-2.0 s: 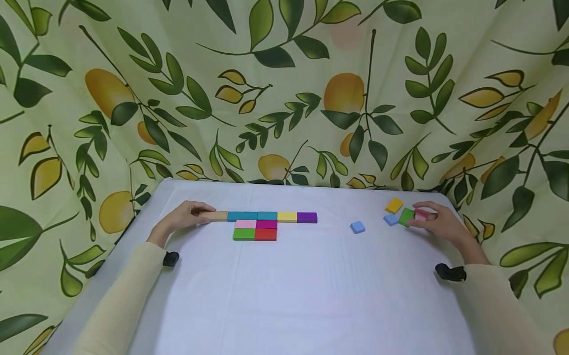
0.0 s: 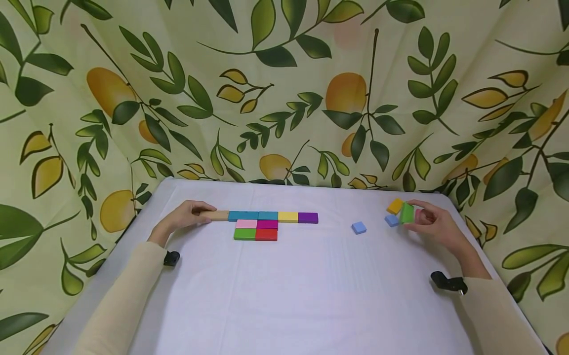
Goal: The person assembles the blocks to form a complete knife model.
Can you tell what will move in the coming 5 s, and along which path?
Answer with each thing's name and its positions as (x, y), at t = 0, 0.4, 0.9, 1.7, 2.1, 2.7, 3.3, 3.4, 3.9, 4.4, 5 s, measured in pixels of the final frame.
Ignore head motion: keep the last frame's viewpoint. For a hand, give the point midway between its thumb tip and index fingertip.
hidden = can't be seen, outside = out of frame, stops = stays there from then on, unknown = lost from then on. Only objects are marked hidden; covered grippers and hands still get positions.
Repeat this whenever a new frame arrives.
green rectangular block: (407, 214) (393, 213) (369, 213) (309, 221) (274, 232) (250, 238) (244, 240) stops
right hand: (412, 215) (398, 215) (373, 215) (308, 224) (273, 235) (247, 242) (240, 245) stops

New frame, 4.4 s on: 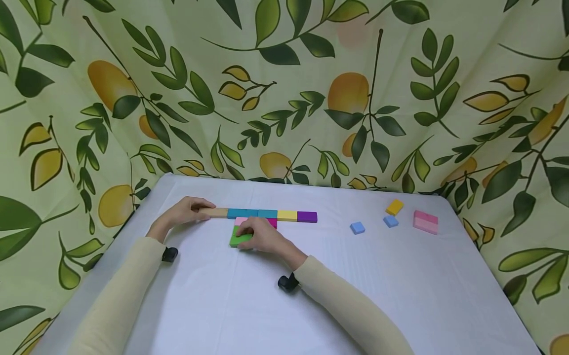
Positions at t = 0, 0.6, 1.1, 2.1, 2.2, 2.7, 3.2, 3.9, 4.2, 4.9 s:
right hand: (237, 244) (237, 244) (239, 243) (354, 243) (367, 242) (423, 232) (441, 227) (438, 229) stops

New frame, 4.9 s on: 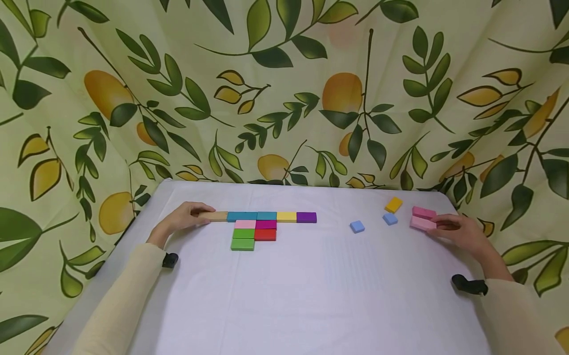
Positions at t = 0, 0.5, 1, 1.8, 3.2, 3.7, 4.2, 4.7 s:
light pink rectangular block: (423, 224) (412, 220) (380, 221) (322, 221) (265, 244) stops
right hand: (436, 227) (426, 223) (391, 224) (331, 224) (271, 247) stops

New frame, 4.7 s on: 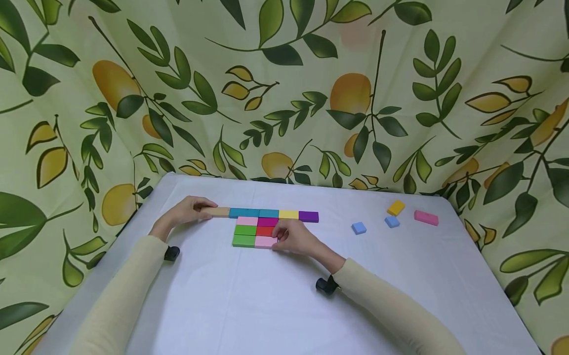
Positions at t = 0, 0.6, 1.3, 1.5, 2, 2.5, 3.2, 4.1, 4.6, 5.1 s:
left hand: (215, 212) (215, 213) (215, 213) (215, 213) (215, 205) (244, 226) (250, 239) stops
right hand: (274, 246) (274, 245) (275, 245) (275, 245) (290, 235) (333, 236) (392, 229) (420, 214) (410, 206) (400, 204)

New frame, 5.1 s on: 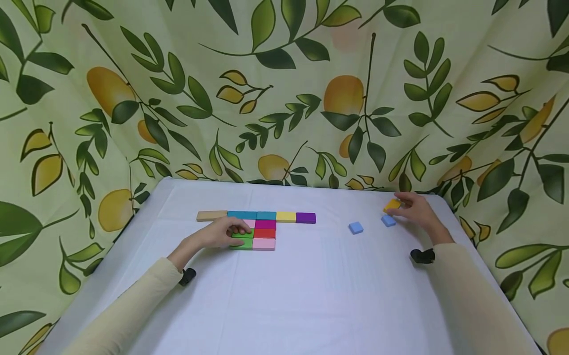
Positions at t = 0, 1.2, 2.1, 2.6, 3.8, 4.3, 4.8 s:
golden yellow rectangular block: (392, 206) (393, 205) (407, 210) (402, 222) (336, 229) (311, 226) (295, 229)
right hand: (396, 203) (395, 204) (405, 209) (398, 222) (337, 233) (312, 228) (300, 231)

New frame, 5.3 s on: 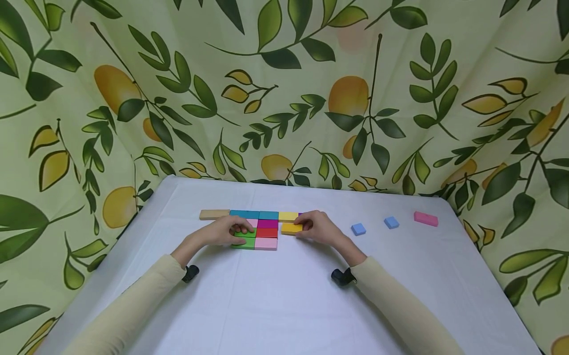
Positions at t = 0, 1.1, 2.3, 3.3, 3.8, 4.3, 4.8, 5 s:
right hand: (297, 231) (296, 232) (294, 229) (339, 235) (384, 238) (426, 233) (443, 226) (444, 224)

